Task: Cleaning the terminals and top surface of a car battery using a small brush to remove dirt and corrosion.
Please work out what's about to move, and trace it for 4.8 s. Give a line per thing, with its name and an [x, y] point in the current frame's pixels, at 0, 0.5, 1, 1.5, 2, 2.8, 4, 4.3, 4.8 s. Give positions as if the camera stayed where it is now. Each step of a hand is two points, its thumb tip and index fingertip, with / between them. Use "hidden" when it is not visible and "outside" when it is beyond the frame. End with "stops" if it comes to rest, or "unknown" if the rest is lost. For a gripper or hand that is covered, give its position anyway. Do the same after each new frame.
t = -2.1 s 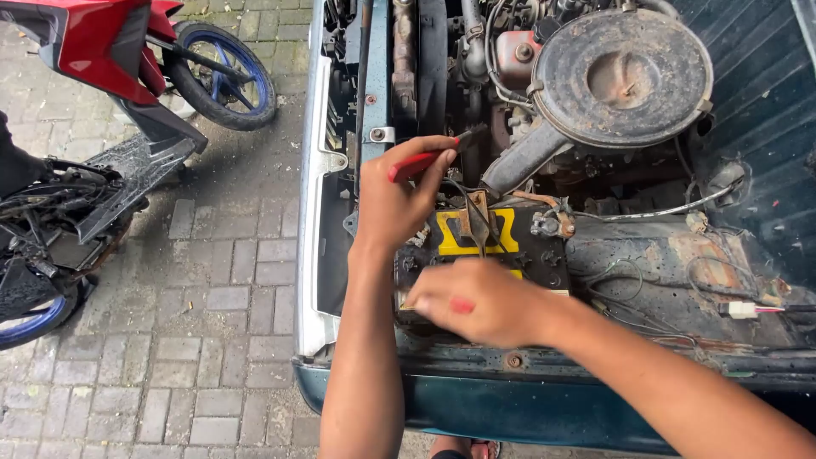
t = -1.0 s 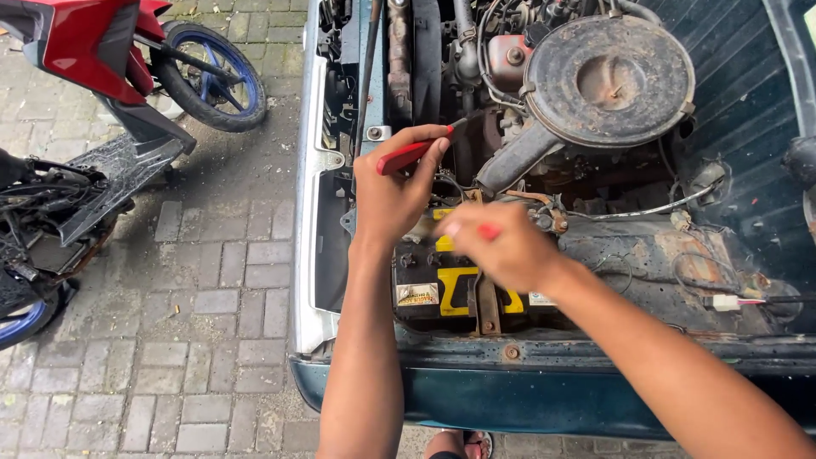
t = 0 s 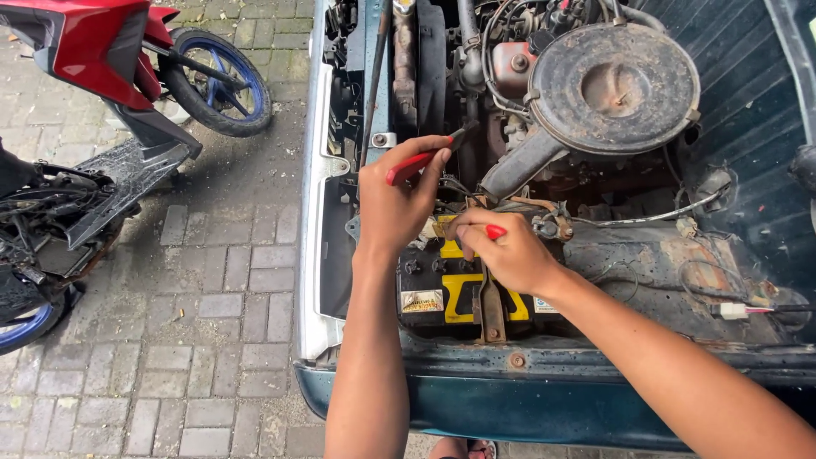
red-handled brush with dark bristles: [430, 157] [435, 161] [435, 159] [436, 164] [432, 182] [447, 189] [440, 195] [443, 197] [449, 194]
red-tipped brush with pale bristles: [468, 229] [457, 234] [461, 241] [474, 221] [528, 195] [519, 202] [529, 158] [502, 202] [511, 171]
left hand: [444, 152]/[449, 140] [451, 157]/[458, 150] [446, 153]/[452, 146] [448, 161]/[454, 154] [454, 184]/[457, 180] [466, 197]/[464, 193] [458, 208]/[456, 210] [462, 206]/[462, 208] [466, 204]/[464, 200]
right hand: [462, 228]/[448, 238] [457, 237]/[442, 231] [457, 237]/[449, 249] [472, 224]/[468, 235] [525, 191]/[523, 196] [511, 185]/[522, 224] [516, 171]/[509, 171] [500, 191]/[499, 208] [503, 180]/[495, 185]

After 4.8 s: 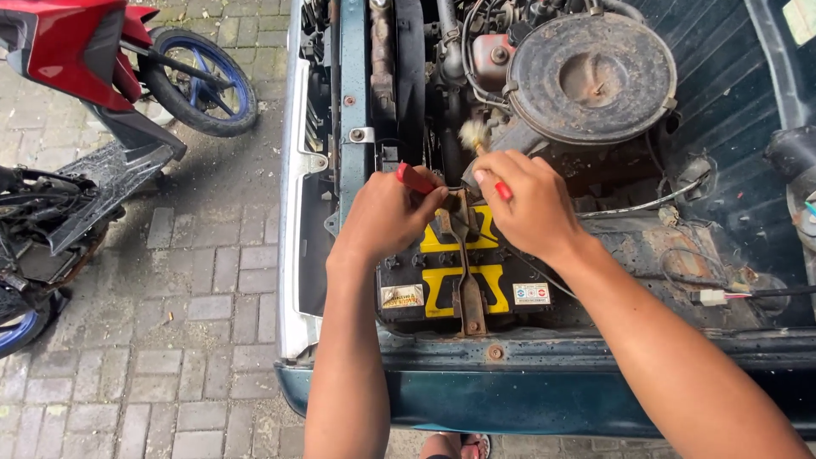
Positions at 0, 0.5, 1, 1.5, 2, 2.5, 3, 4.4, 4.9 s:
red-handled brush with dark bristles: [425, 186] [448, 185] [454, 178] [449, 168] [442, 158] [428, 150] [445, 156] [420, 138] [436, 154]
red-tipped brush with pale bristles: [487, 162] [502, 173] [520, 166] [499, 180] [501, 177] [508, 175] [501, 180] [503, 238] [483, 269]
left hand: [441, 196]/[441, 193] [465, 197]/[466, 190] [468, 183]/[465, 182] [460, 173]/[450, 188] [461, 162]/[454, 166] [450, 151]/[441, 159] [467, 164]/[451, 176] [444, 136]/[439, 148] [456, 152]/[450, 165]
right hand: [479, 171]/[472, 176] [497, 165]/[502, 182] [516, 155]/[520, 175] [492, 169]/[499, 190] [494, 168]/[505, 191] [500, 170]/[508, 188] [493, 171]/[499, 187] [496, 220]/[504, 256] [468, 253]/[509, 289]

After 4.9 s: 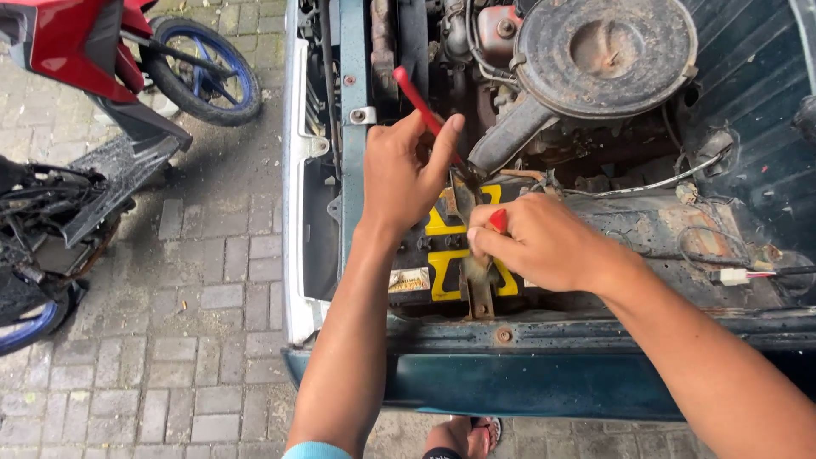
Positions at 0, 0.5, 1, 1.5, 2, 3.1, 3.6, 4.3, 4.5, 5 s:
red-handled brush with dark bristles: [435, 126] [449, 138] [454, 144] [450, 182] [485, 221] [474, 228] [461, 231] [470, 239] [462, 228] [464, 227]
red-tipped brush with pale bristles: [486, 246] [479, 279] [480, 252] [589, 144] [545, 170] [533, 170] [533, 174] stops
left hand: [456, 123]/[451, 138] [462, 137]/[464, 149] [467, 143]/[465, 146] [474, 194]/[468, 212] [488, 242]/[465, 243] [490, 252]/[475, 256] [484, 250]/[469, 241] [504, 268]/[485, 257] [486, 251]/[464, 241] [489, 252]/[461, 247]
right hand: [470, 231]/[514, 266] [466, 278]/[488, 308] [469, 242]/[477, 277] [587, 130]/[586, 157] [534, 153]/[572, 179] [524, 159]/[563, 186] [526, 162]/[561, 189] stops

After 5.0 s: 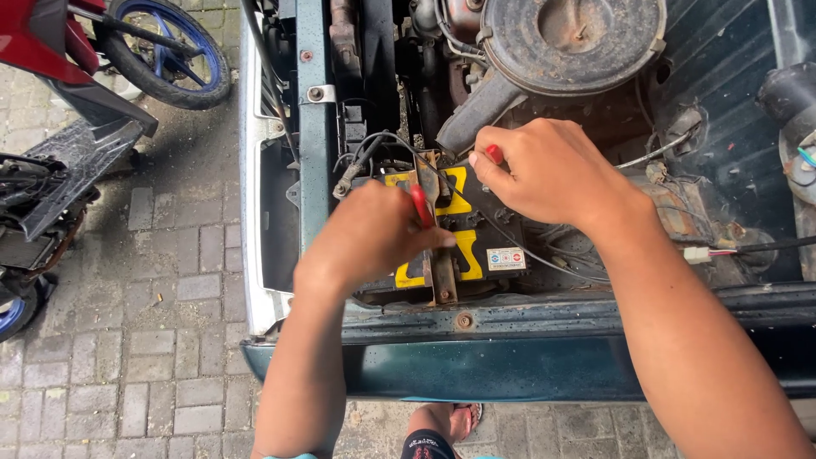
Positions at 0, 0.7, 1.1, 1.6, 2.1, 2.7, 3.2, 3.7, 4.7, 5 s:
red-handled brush with dark bristles: [425, 217] [434, 239] [428, 231] [402, 227] [409, 212] [393, 191] [380, 168] [384, 165] [399, 219] [394, 214]
red-tipped brush with pale bristles: [490, 163] [490, 162] [485, 170] [456, 232] [492, 200] [484, 265] [487, 220] [473, 229] [491, 223] [490, 222]
left hand: [450, 243]/[423, 238] [461, 267]/[435, 266] [458, 256]/[437, 256] [432, 250]/[419, 255] [444, 226]/[432, 221] [432, 206]/[428, 205] [419, 176]/[410, 175] [426, 165]/[417, 171] [416, 234]/[419, 235] [412, 231]/[414, 235]
right hand: [481, 152]/[518, 179] [482, 152]/[519, 179] [470, 156]/[513, 184] [439, 216]/[451, 251] [478, 196]/[499, 230] [474, 276]/[491, 298] [471, 221]/[477, 250] [460, 223]/[450, 250] [483, 222]/[473, 247] [484, 221]/[480, 252]

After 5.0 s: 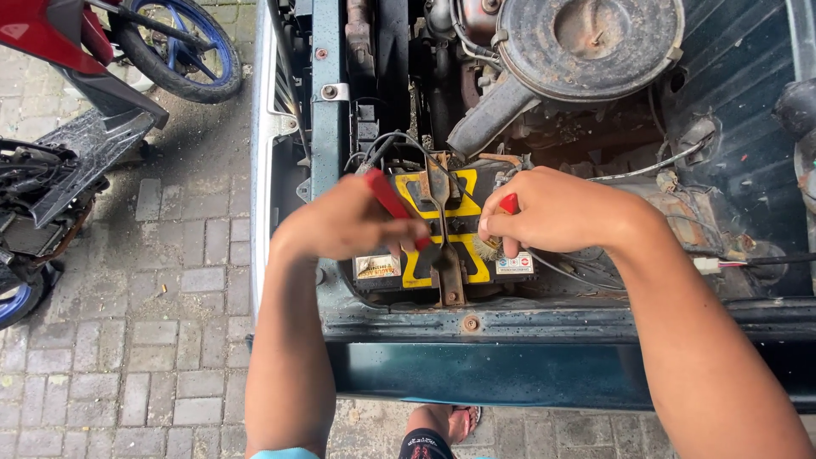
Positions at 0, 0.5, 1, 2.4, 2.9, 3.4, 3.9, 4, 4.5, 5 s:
red-handled brush with dark bristles: [402, 214] [373, 161] [384, 180] [392, 202] [387, 178] [390, 182] [384, 185] [380, 188] [373, 196] [378, 187]
red-tipped brush with pale bristles: [498, 226] [502, 121] [488, 162] [460, 190] [494, 209] [478, 213] [484, 220] [496, 218] [489, 176] [488, 199]
left hand: [419, 232]/[421, 236] [402, 165]/[409, 162] [398, 190]/[397, 189] [419, 216]/[414, 223] [407, 181]/[402, 189] [408, 184]/[403, 189] [405, 188]/[401, 201] [402, 189]/[401, 205] [384, 196]/[395, 204] [395, 190]/[400, 205]
right hand: [492, 224]/[487, 255] [507, 109]/[477, 122] [463, 137]/[507, 183] [448, 187]/[468, 217] [484, 199]/[488, 228] [475, 205]/[468, 236] [485, 213]/[477, 234] [493, 212]/[492, 235] [488, 181]/[487, 187] [488, 202]/[487, 214]

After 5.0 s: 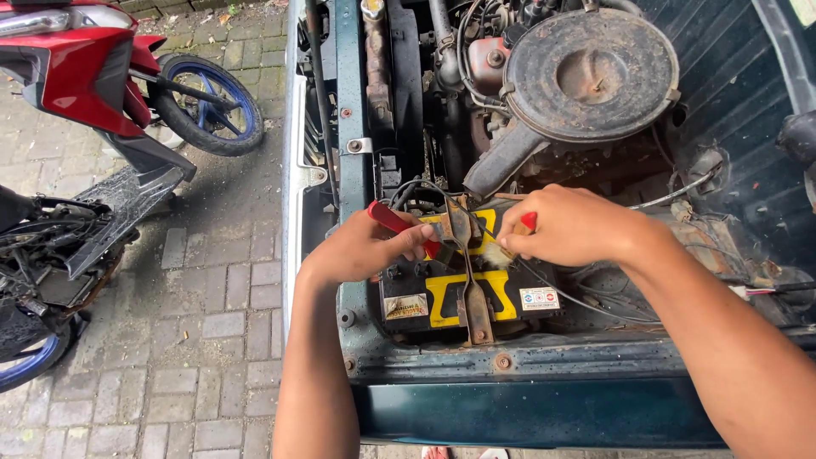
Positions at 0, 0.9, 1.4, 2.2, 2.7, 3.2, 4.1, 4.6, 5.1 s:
red-handled brush with dark bristles: [408, 231] [408, 235] [406, 235] [400, 228] [413, 236] [412, 237] [410, 229] [420, 239] [390, 231]
red-tipped brush with pale bristles: [513, 238] [526, 238] [510, 240] [531, 242] [533, 255] [532, 254] [528, 258] [519, 257] [519, 254]
left hand: [425, 233]/[428, 247] [416, 230]/[420, 245] [418, 232]/[423, 249] [407, 218]/[418, 230] [429, 237]/[430, 247] [428, 234]/[422, 258] [430, 227]/[433, 241] [438, 245]/[442, 245] [411, 238]/[411, 240]
right hand: [512, 241]/[511, 252] [508, 237]/[531, 261] [504, 240]/[513, 267] [515, 243]/[548, 269] [526, 256]/[562, 272] [522, 256]/[561, 269] [519, 257]/[555, 269] [513, 258]/[546, 271] [514, 257]/[546, 273]

